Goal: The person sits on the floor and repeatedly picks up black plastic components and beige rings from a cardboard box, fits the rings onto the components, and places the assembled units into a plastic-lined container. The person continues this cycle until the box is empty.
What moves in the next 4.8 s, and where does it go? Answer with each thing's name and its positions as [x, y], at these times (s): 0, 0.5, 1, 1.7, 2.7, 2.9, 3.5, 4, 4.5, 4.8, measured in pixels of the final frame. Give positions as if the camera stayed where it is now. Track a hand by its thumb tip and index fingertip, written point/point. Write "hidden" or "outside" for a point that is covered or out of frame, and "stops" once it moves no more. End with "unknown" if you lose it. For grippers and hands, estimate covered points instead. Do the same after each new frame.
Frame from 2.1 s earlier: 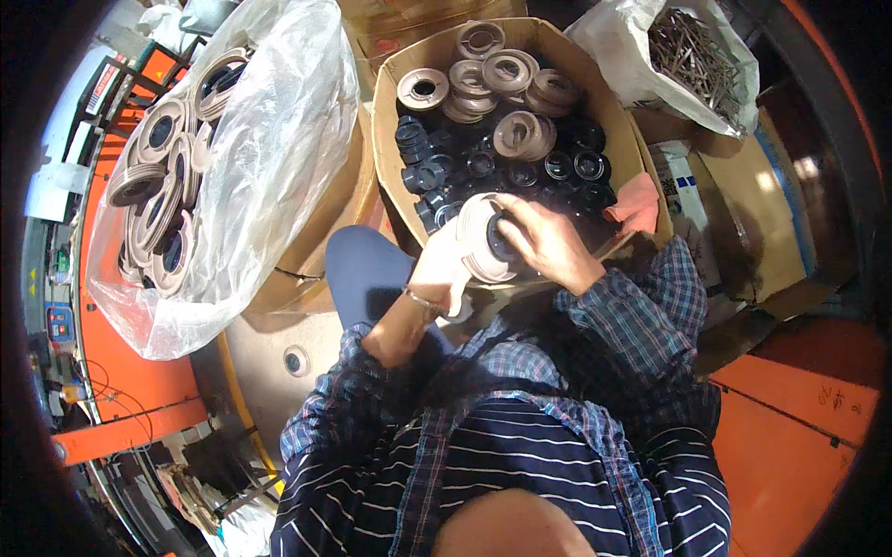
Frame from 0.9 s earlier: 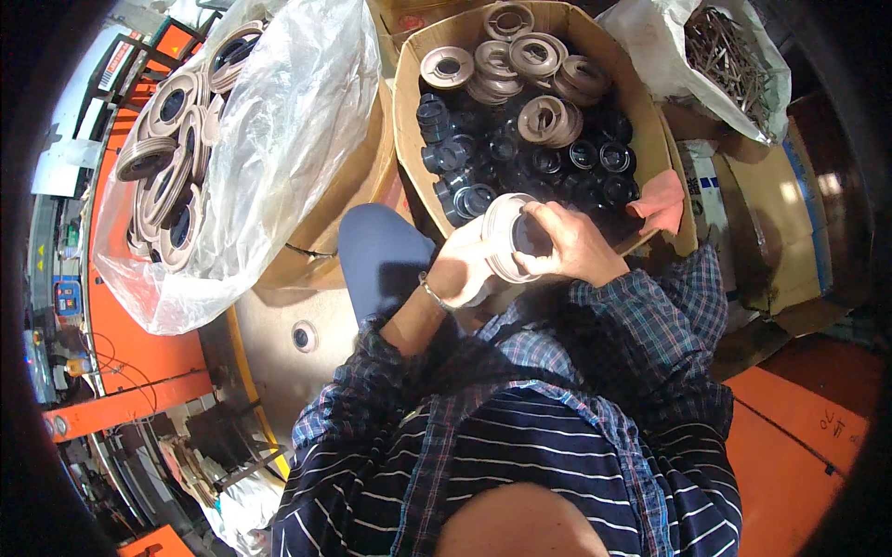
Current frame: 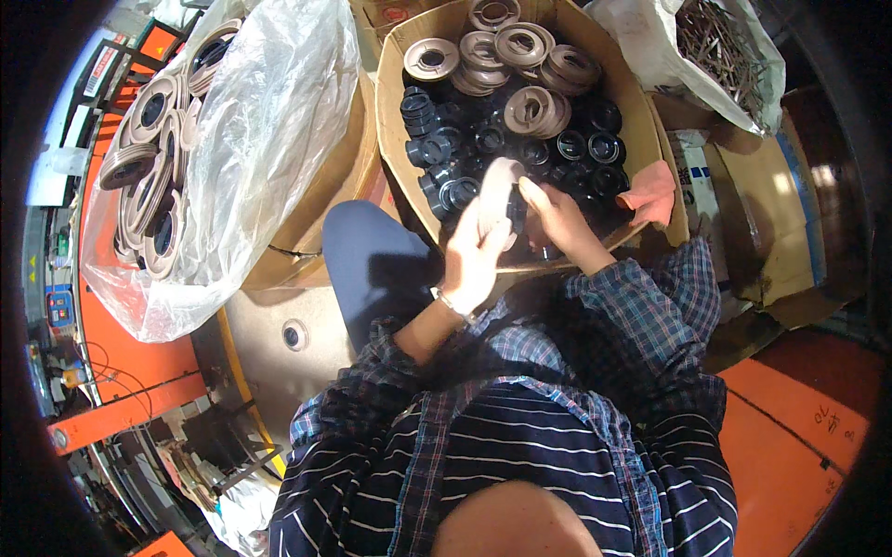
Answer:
beige plastic ring: [498, 199] [493, 193] [108, 105] hidden hidden hidden hidden hidden hidden hidden
beige plastic ring: [528, 110] [528, 110] [528, 110] [529, 110] [494, 186] [499, 190] [515, 174] [539, 203] [89, 116] hidden
black plastic hub: hidden hidden hidden hidden [518, 190] [520, 194] [533, 188] [545, 198] hidden hidden
beige plastic ring: [552, 111] [552, 111] [552, 111] [552, 111] [552, 111] [552, 111] [552, 111] [552, 111] [552, 111] [528, 178]
left hand: [505, 224]/[488, 194] [504, 226]/[500, 207] [129, 133]/[95, 119] [549, 148]/[541, 102] [480, 185]/[487, 163] [480, 190]/[490, 166] [514, 209]/[505, 177] [530, 265]/[543, 221] [151, 67]/[103, 61] [517, 191]/[536, 172]
right hand: [520, 186]/[522, 208] [503, 205]/[511, 199] [573, 161]/[580, 167] [563, 219]/[564, 218] [524, 222]/[524, 166] [524, 228]/[524, 160] [544, 172]/[536, 180] [555, 202]/[521, 174] [559, 165]/[562, 171] [545, 225]/[551, 212]

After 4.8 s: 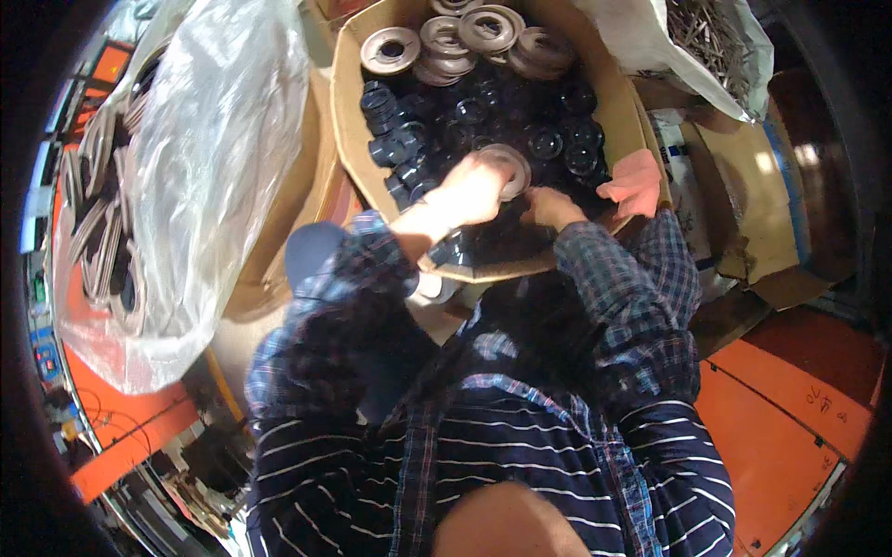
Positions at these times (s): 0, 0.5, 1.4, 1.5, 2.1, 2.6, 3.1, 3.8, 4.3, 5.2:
beige plastic ring: [502, 171] [475, 199] [456, 190] [458, 190] [465, 192] [471, 215] [499, 190] [479, 190] [477, 191] [425, 148]
black plastic hub: hidden hidden [475, 189] [477, 186] [488, 190] [483, 204] [517, 199] [506, 188] [499, 189] [209, 152]
left hand: [492, 190]/[512, 168] [492, 213]/[490, 198] [440, 190]/[458, 164] [457, 196]/[465, 169] [467, 212]/[469, 189] [453, 198]/[469, 190] [502, 228]/[488, 201] [492, 208]/[480, 183] [471, 199]/[473, 178] [395, 246]/[387, 196]
right hand: [522, 218]/[527, 202] [513, 220]/[513, 212] [485, 231]/[482, 170] [484, 225]/[487, 166] [482, 214]/[497, 164] [478, 234]/[486, 183] [524, 160]/[497, 194] [498, 186]/[507, 180] [488, 211]/[506, 166] [536, 171]/[516, 187]

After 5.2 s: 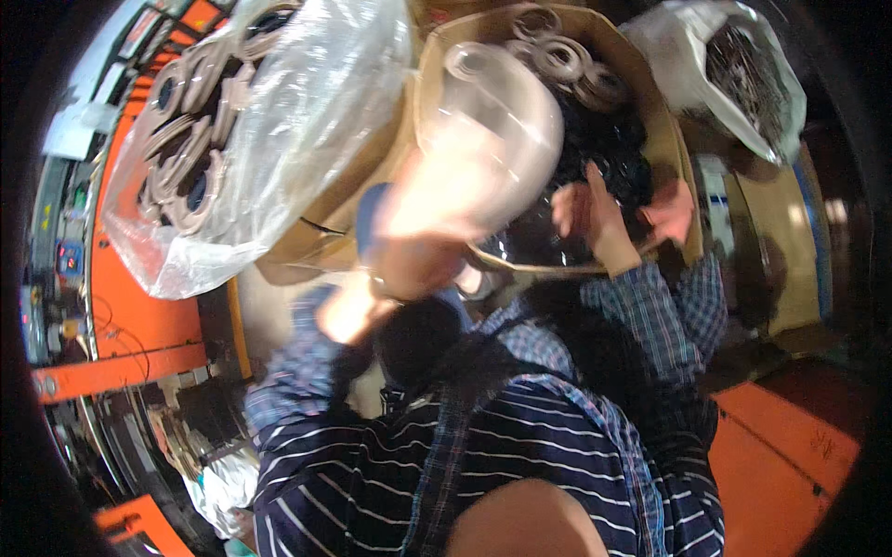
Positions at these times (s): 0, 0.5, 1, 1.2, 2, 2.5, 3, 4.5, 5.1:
beige plastic ring: [495, 139] [175, 81] stops
black plastic hub: [310, 100] [175, 79] stops
beige plastic ring: [525, 57] [525, 57] [521, 60] [521, 64] [527, 132] [553, 228] [473, 155] [513, 199] [540, 206]
beige plastic ring: [560, 60] [560, 60] [560, 60] [560, 60] [556, 102] [562, 187] [577, 230] hidden hidden
beige plastic ring: hidden hidden hidden hidden [545, 122] [546, 217] stops
beige plastic ring: hidden hidden hidden hidden [583, 128] [619, 202] stops
stack of beige rings: [601, 88] [601, 88] [601, 88] [588, 87] [592, 115] [595, 134] stops
left hand: [461, 198]/[465, 153] [429, 101]/[423, 69] [521, 73]/[505, 46] [524, 68]/[501, 47] [534, 134]/[531, 126] [555, 227]/[563, 205] [460, 147]/[454, 144] [515, 212]/[519, 186] [534, 252]/[541, 206]
right hand: [584, 181]/[565, 193] [544, 209]/[558, 204] [563, 152]/[576, 158] [580, 67]/[594, 66] [551, 84]/[563, 111] [571, 165]/[575, 177] [564, 227]/[569, 226] [520, 219]/[533, 179] [556, 183]/[524, 196]

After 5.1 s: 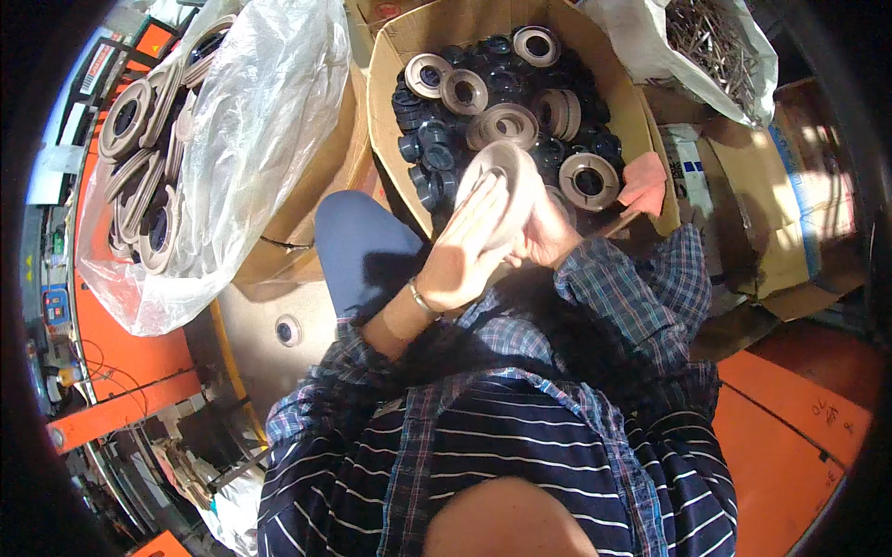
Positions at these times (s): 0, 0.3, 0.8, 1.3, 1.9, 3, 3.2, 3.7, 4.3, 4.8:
beige plastic ring: [498, 198] [164, 84] hidden hidden hidden hidden hidden hidden hidden hidden
beige plastic ring: hidden [541, 217] [502, 182] [395, 158] [455, 179] [472, 195] [497, 186] [497, 197] [148, 119] hidden
black plastic hub: hidden hidden hidden hidden [480, 182] [498, 196] hidden hidden hidden hidden
beige plastic ring: [509, 206] [509, 206] [509, 206] [509, 206] [509, 206] hidden hidden hidden [519, 208] [437, 162]
left hand: [499, 244]/[501, 196] [222, 128]/[186, 99] [463, 169]/[451, 145] [391, 163]/[389, 153] [437, 179]/[454, 156] [474, 206]/[474, 183] [497, 230]/[490, 196] [491, 243]/[492, 193] [232, 95]/[202, 73] [439, 163]/[440, 154]
right hand: [515, 169]/[484, 187] [519, 210]/[545, 208] [508, 210]/[518, 204] [441, 188]/[464, 172] [482, 167]/[482, 152] [488, 214]/[505, 165] [504, 172]/[492, 181] [517, 166]/[487, 193] [507, 244]/[519, 221] [498, 192]/[513, 177]

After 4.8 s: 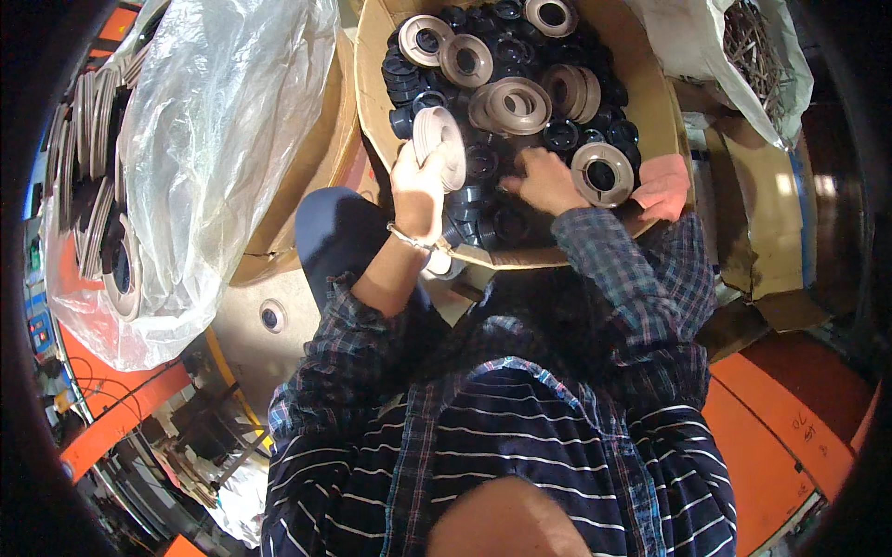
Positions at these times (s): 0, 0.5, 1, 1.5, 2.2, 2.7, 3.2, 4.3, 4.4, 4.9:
beige plastic ring: [439, 148] [453, 173] [479, 195] [497, 200] [496, 162] [509, 181] hidden [64, 216] stops
black plastic hub: hidden [487, 152] [497, 177] [514, 189] [517, 165] [309, 90] hidden [62, 216] stops
beige plastic ring: [601, 174] [601, 174] [601, 174] [601, 174] [601, 174] [601, 174] [594, 173] [483, 180] [483, 181] [507, 179]
black plastic hub: hidden hidden hidden hidden hidden hidden hidden [502, 178] [501, 181] [529, 184]
left hand: [443, 151]/[444, 139] [446, 166]/[451, 142] [480, 205]/[486, 169] [496, 212]/[500, 174] [502, 214]/[496, 181] [513, 250]/[504, 193] unknown
right hand: [504, 178]/[520, 161] [486, 187]/[499, 172] [502, 225]/[522, 163] [498, 216]/[521, 167] [504, 188]/[522, 152] [513, 186]/[490, 178] [570, 203]/[586, 177] [513, 171]/[514, 142] [513, 175]/[515, 142] [513, 186]/[527, 156]

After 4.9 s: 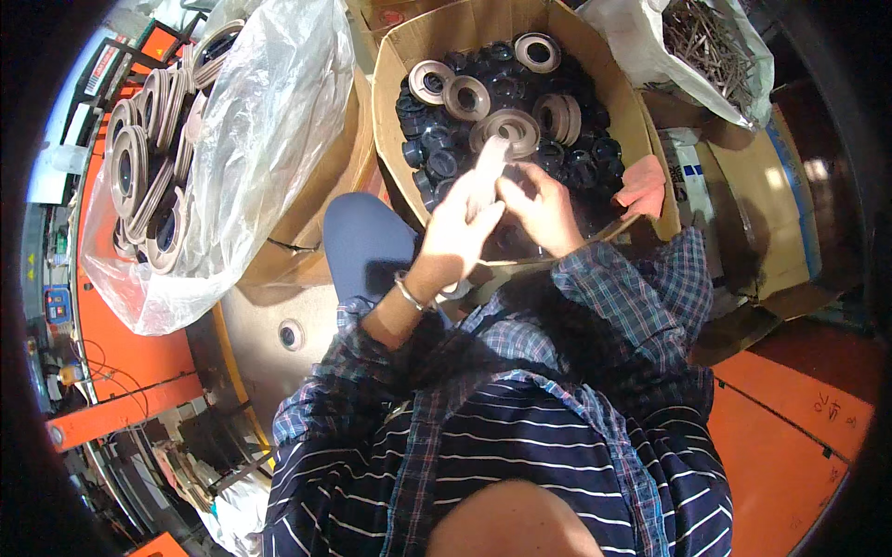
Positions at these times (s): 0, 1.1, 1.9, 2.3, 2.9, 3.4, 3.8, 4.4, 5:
beige plastic ring: [488, 177] [488, 181] [159, 40] hidden hidden hidden hidden hidden hidden
beige plastic ring: [511, 134] [511, 134] [511, 134] [511, 134] [492, 165] [479, 181] [491, 204] [492, 188] [511, 192]
black plastic hub: hidden hidden hidden hidden hidden [542, 160] [509, 207] [519, 192] [530, 202]
left hand: [496, 205]/[486, 176] [497, 216]/[484, 183] [184, 64]/[154, 39] [497, 147]/[507, 117] [496, 192]/[500, 178] [449, 168]/[471, 156] [477, 187]/[490, 177] [502, 214]/[497, 190] [515, 230]/[504, 183]
right hand: [495, 184]/[510, 165] [498, 176]/[500, 174] [555, 147]/[552, 164] [532, 197]/[539, 184] [545, 176]/[554, 175] [539, 158]/[536, 151] [516, 191]/[518, 170] [501, 196]/[512, 185] [528, 167]/[508, 195]

